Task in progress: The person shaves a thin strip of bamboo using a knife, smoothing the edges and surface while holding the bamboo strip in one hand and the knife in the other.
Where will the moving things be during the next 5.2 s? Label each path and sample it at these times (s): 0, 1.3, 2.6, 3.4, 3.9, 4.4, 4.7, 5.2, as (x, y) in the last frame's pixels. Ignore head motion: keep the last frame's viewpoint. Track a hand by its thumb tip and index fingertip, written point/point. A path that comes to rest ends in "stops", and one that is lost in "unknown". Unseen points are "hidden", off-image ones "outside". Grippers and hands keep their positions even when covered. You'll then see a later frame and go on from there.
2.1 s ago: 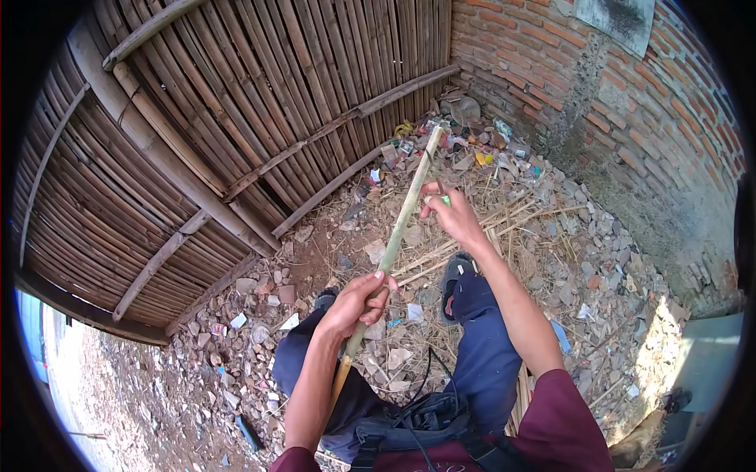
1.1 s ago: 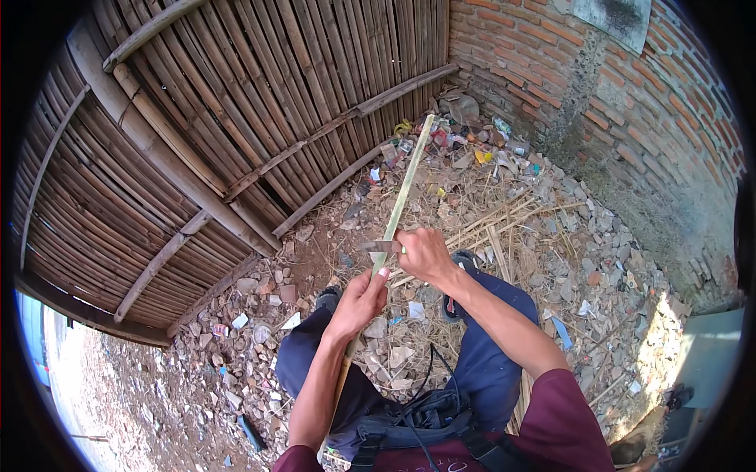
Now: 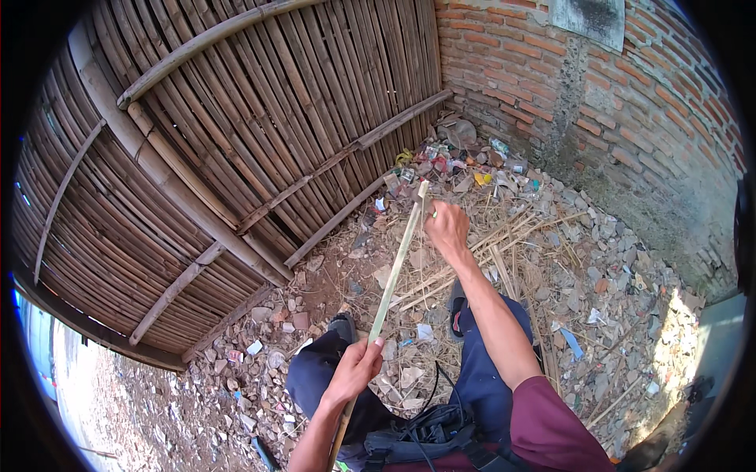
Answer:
long thin bamboo strip: (385, 302) (385, 302) (381, 288) (384, 290) (398, 299) (391, 305) (387, 307) (417, 324)
green-handled knife: (428, 206) (438, 215) (399, 263) (401, 266) (423, 236) (422, 222) (417, 226) (465, 209)
left hand: (379, 339)/(376, 362) (371, 316)/(394, 339) (375, 359)/(368, 344) (374, 364)/(368, 336) (383, 381)/(378, 352) (373, 396)/(368, 371) (369, 399)/(364, 373) (379, 415)/(377, 393)
right hand: (436, 210)/(432, 209) (411, 224)/(411, 227) (403, 258)/(402, 257) (402, 257)/(403, 258) (423, 229)/(424, 241) (424, 217)/(423, 222) (415, 220)/(417, 226) (459, 201)/(462, 206)

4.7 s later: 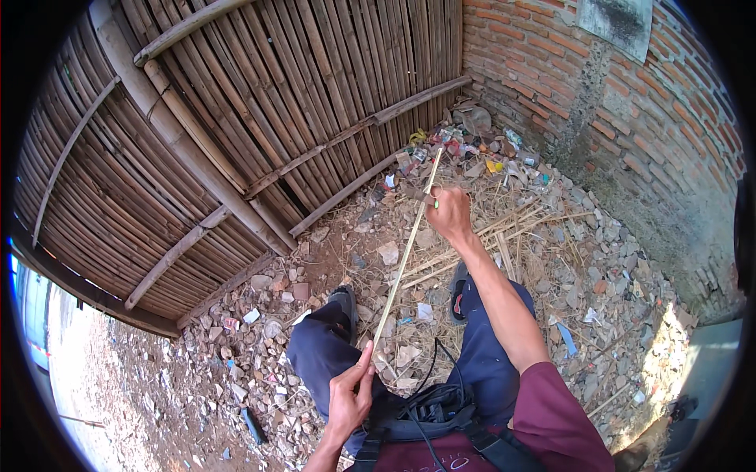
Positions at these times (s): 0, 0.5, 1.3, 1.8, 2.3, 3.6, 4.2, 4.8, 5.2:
long thin bamboo strip: (398, 277) (426, 297) (370, 254) (384, 254) (386, 256) (386, 256) (380, 277) (379, 306) (358, 259)
green-handled knife: (432, 201) (479, 191) (432, 213) (402, 232) (399, 245) (406, 229) (417, 196) (452, 202) (437, 196)
left hand: (371, 371)/(369, 344) (380, 389)/(380, 366) (358, 312)/(376, 310) (372, 308)/(374, 310) (380, 305)/(376, 307) (373, 306)/(369, 283) (363, 342)/(359, 320) (350, 374)/(349, 359) (336, 336)/(340, 329)
right hand: (431, 194)/(432, 200) (474, 182)/(475, 188) (427, 214)/(419, 222) (405, 229)/(402, 227) (403, 237)/(402, 237) (409, 229)/(407, 228) (425, 202)/(419, 200) (446, 210)/(453, 210) (430, 194)/(423, 194)

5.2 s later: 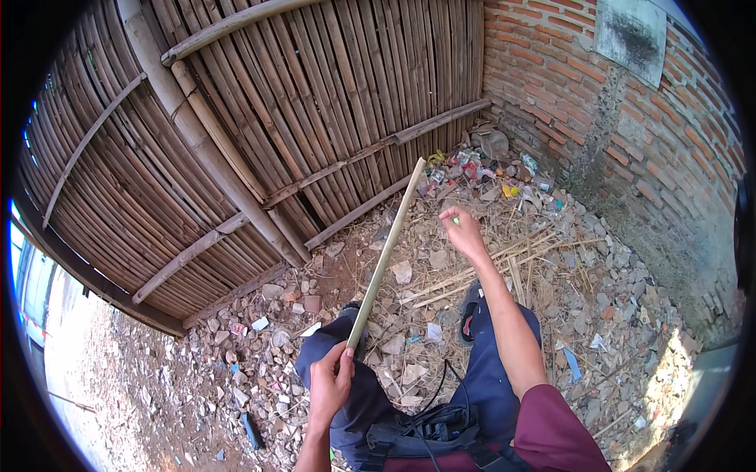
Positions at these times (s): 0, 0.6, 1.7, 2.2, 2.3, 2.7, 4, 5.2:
long thin bamboo strip: (377, 277) (389, 267) (387, 267) (390, 271) (390, 275) (401, 283) (404, 308) (347, 298)
green-handled knife: (455, 219) (441, 219) (432, 247) (409, 256) (411, 257) (427, 239) (458, 212) (455, 248)
left hand: (350, 351)/(354, 344) (363, 337)/(366, 330) (364, 335)/(380, 335) (367, 334)/(384, 337) (368, 335)/(385, 338) (375, 347)/(391, 354) (366, 387)/(378, 394) (323, 343)/(329, 345)
right hand: (449, 217)/(442, 217) (426, 230)/(431, 225) (422, 245)/(412, 244) (416, 254)/(410, 250) (416, 254)/(411, 250) (430, 238)/(427, 234) (462, 214)/(457, 214) (439, 256)/(447, 243)

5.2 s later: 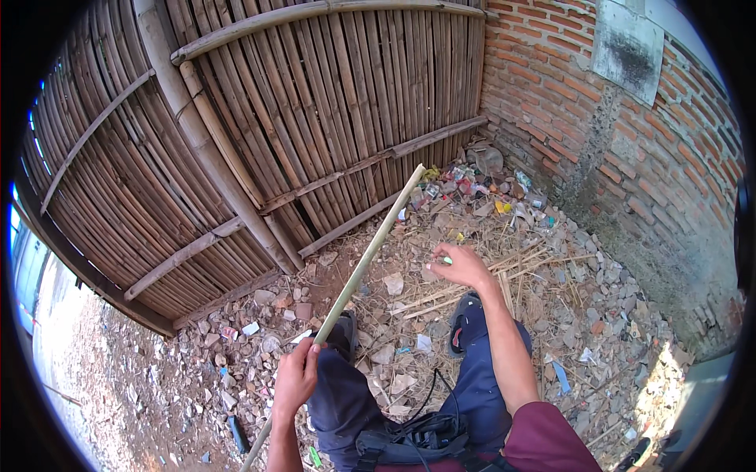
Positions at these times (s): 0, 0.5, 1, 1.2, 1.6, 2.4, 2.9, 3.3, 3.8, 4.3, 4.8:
long thin bamboo strip: (340, 303) (337, 322) (308, 271) (287, 226) (368, 167) (430, 173) (461, 173) (456, 172) (464, 187) (445, 176) (439, 176)
green-handled knife: (445, 260) (403, 270) (405, 277) (416, 263) (427, 255) (435, 245) (425, 254) (424, 259) (464, 217) (434, 243) (408, 265)
left hand: (316, 346)/(321, 348) (322, 340)/(315, 339) (296, 280)/(295, 270) (294, 300)/(276, 294) (403, 310)/(389, 289) (397, 300)/(401, 296) (403, 299)/(398, 303) (405, 307)/(400, 312) (401, 333)/(396, 339) (390, 325)/(393, 343) (389, 319)/(387, 329)
right hand: (430, 266)/(438, 254) (398, 279)/(393, 266) (383, 282)/(382, 284) (389, 270)/(385, 273) (402, 253)/(393, 259) (417, 241)/(407, 243) (428, 251)/(423, 249) (424, 250)/(427, 253) (457, 214)/(450, 220) (436, 235)/(434, 240) (414, 262)/(416, 261)

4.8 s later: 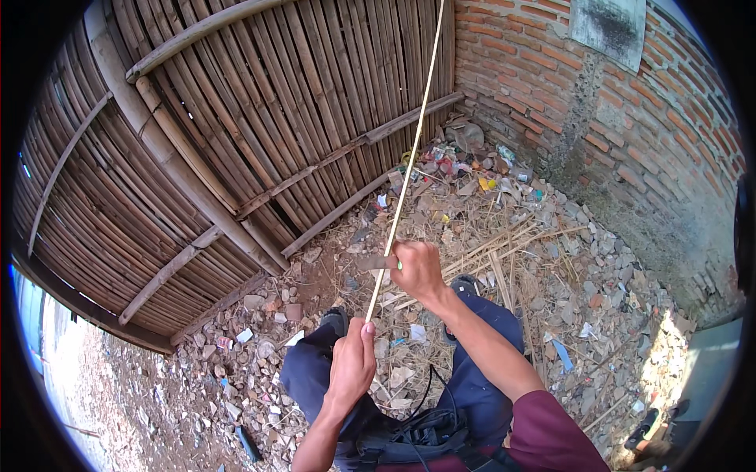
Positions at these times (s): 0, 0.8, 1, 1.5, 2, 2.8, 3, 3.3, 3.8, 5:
long thin bamboo strip: (411, 163) (417, 181) (415, 183) (412, 166) (416, 178) (425, 192) (433, 192) (435, 189) (422, 195) (415, 156)
green-handled knife: (387, 262) (397, 255) (392, 263) (397, 266) (409, 251) (447, 213) (449, 204) (458, 204) (449, 207) (389, 262)
left hand: (370, 325)/(370, 335) (359, 340)/(356, 345) (364, 339)/(364, 347) (371, 333)/(369, 339) (373, 342)/(370, 347) (359, 376)/(358, 384) (364, 371)/(361, 379) (365, 372)/(363, 375) (372, 359)/(377, 358) (378, 304)/(377, 301)
right hand: (393, 259)/(395, 257) (400, 250)/(400, 252) (395, 258)/(396, 261) (394, 254)/(396, 258) (407, 239)/(406, 247) (437, 211)/(420, 209) (437, 208)/(409, 202) (437, 207)/(416, 202) (426, 210)/(409, 208) (393, 253)/(394, 254)

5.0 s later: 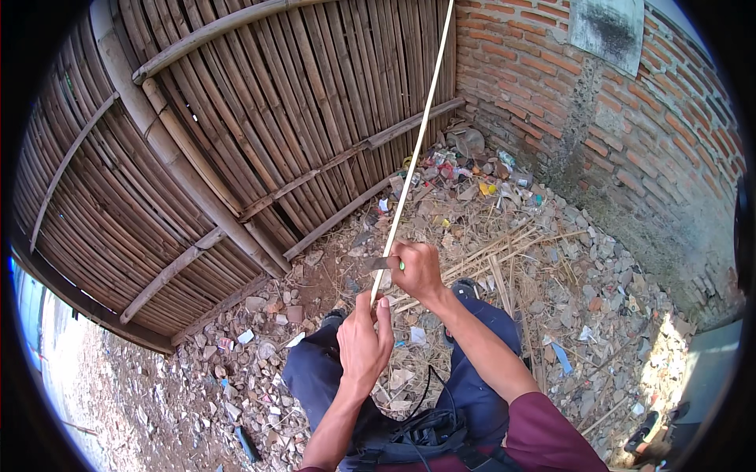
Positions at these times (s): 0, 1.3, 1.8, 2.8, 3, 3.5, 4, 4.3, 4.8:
long thin bamboo strip: (415, 160) (433, 162) (439, 163) (414, 187) (433, 216) (404, 182) (419, 185) (423, 191) (418, 199)
green-handled knife: (390, 263) (410, 257) (417, 254) (419, 216) (445, 212) (404, 245) (409, 245) (414, 241) (418, 223)
left hand: (378, 303)/(378, 301) (391, 299)/(389, 303) (398, 307)/(394, 312) (373, 364)/(369, 368) (371, 383)/(368, 387) (363, 358)/(364, 364) (371, 363)/(370, 369) (366, 368)/(364, 376) (360, 379)/(358, 388)
right hand: (393, 254)/(394, 255) (411, 244)/(411, 247) (417, 245)/(415, 247) (421, 209)/(417, 221) (445, 197)/(439, 206) (401, 235)/(397, 237) (407, 235)/(406, 242) (411, 232)/(411, 238) (422, 209)/(417, 222)

